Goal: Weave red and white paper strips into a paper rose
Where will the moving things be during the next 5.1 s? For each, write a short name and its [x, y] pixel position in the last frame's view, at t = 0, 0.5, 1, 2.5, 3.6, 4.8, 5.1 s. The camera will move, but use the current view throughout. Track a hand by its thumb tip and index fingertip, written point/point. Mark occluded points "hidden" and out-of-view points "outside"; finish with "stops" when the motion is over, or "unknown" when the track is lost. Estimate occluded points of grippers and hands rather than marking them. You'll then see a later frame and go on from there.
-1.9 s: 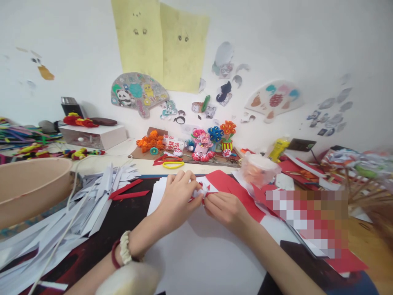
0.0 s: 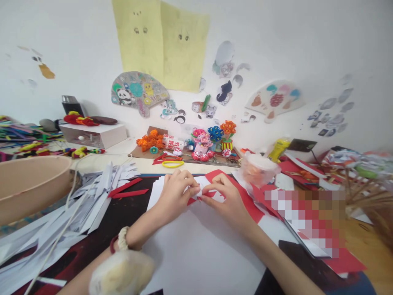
left hand: [198, 188]/[199, 196] [199, 186]/[198, 190] [201, 183]/[196, 192] [199, 197]/[198, 203] [193, 205]/[196, 186] [196, 202]/[199, 184] [196, 203]/[198, 190]
right hand: [201, 195]/[202, 194] [203, 194]/[202, 197] [202, 192]/[202, 195] [201, 200]/[201, 195] [197, 207]/[198, 189] [198, 201]/[199, 186] [198, 203]/[199, 191]

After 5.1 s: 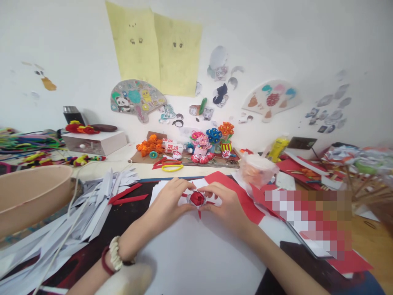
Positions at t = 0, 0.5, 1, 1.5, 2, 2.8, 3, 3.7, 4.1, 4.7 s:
red and white paper rose: [197, 198] [198, 199] [200, 195] [200, 189] [196, 188] [197, 187] [197, 187] [198, 186] [199, 185] [201, 182]
left hand: [196, 206]/[197, 193] [196, 206]/[193, 197] [191, 192]/[191, 198] [193, 193]/[191, 199] [191, 190]/[189, 197] [192, 191]/[189, 199] [192, 191]/[190, 197] [191, 191]/[190, 197] [191, 191]/[190, 197] [195, 188]/[193, 188]
right hand: [197, 206]/[197, 194] [199, 204]/[200, 196] [206, 198]/[201, 190] [206, 190]/[206, 190] [195, 190]/[199, 194] [199, 188]/[203, 191] [195, 192]/[200, 191] [197, 193]/[202, 191] [198, 190]/[204, 191] [198, 195]/[197, 174]

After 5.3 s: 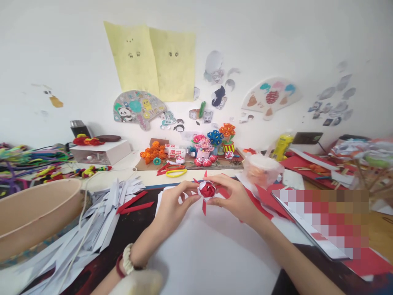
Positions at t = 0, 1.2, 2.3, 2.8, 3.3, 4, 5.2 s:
left hand: [199, 196]/[200, 190] [206, 202]/[209, 190] [208, 198]/[208, 190] [200, 200]/[200, 189] [203, 201]/[200, 196] [204, 201]/[200, 197] [202, 194]/[197, 195]
right hand: [205, 202]/[203, 181] [208, 192]/[209, 179] [204, 194]/[205, 180] [204, 200]/[203, 179] [205, 199]/[203, 185] [206, 201]/[201, 188] [207, 197]/[208, 191]

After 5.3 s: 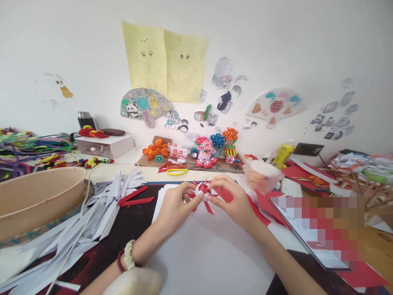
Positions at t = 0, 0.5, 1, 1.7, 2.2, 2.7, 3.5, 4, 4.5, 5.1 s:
right hand: [207, 196]/[209, 192] [207, 195]/[212, 197] [208, 195]/[214, 198] [210, 192]/[214, 196] [209, 193]/[213, 197] [209, 192]/[215, 198] [206, 196]/[211, 198] [208, 197]/[213, 202] [209, 195]/[212, 200] [205, 197]/[206, 180]

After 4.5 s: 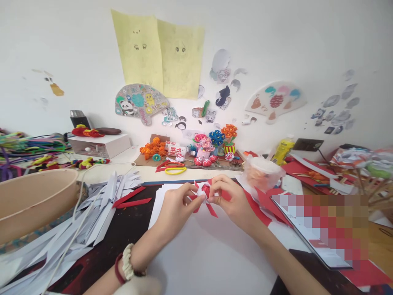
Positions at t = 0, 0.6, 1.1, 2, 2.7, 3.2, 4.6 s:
red and white paper rose: [204, 192] [204, 189] [205, 188] [206, 186] [208, 188] [207, 191] [193, 209]
left hand: [204, 196]/[199, 195] [202, 193]/[197, 189] [202, 198]/[197, 190] [202, 197]/[197, 192] [200, 198]/[201, 183] [202, 200]/[199, 193] [194, 213]/[193, 206]
right hand: [208, 195]/[212, 201] [204, 198]/[204, 180] [205, 199]/[202, 178] [205, 196]/[206, 177] [208, 195]/[204, 177] [204, 200]/[204, 178] [201, 209]/[201, 210]

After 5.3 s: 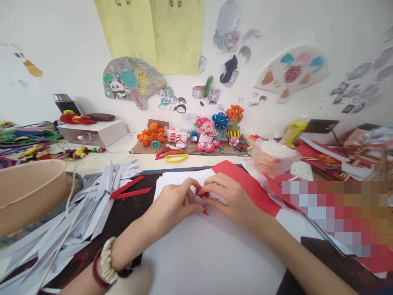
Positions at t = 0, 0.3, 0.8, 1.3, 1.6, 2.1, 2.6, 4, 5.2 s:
red and white paper rose: [201, 194] [201, 194] [201, 192] [201, 193] [200, 193] [202, 193] [203, 192] [204, 189] [206, 184]
left hand: [201, 205]/[201, 192] [201, 200]/[200, 197] [198, 198]/[196, 199] [198, 198]/[197, 199] [197, 196]/[197, 198] [195, 192]/[199, 193] [196, 202]/[197, 193] [194, 197]/[196, 188] [193, 194]/[197, 179]
right hand: [202, 198]/[199, 198] [204, 197]/[201, 198] [209, 192]/[206, 200] [208, 193]/[206, 200] [208, 195]/[207, 203] [206, 192]/[205, 193] [204, 202]/[200, 180] [208, 194]/[206, 180] [211, 191]/[209, 173]

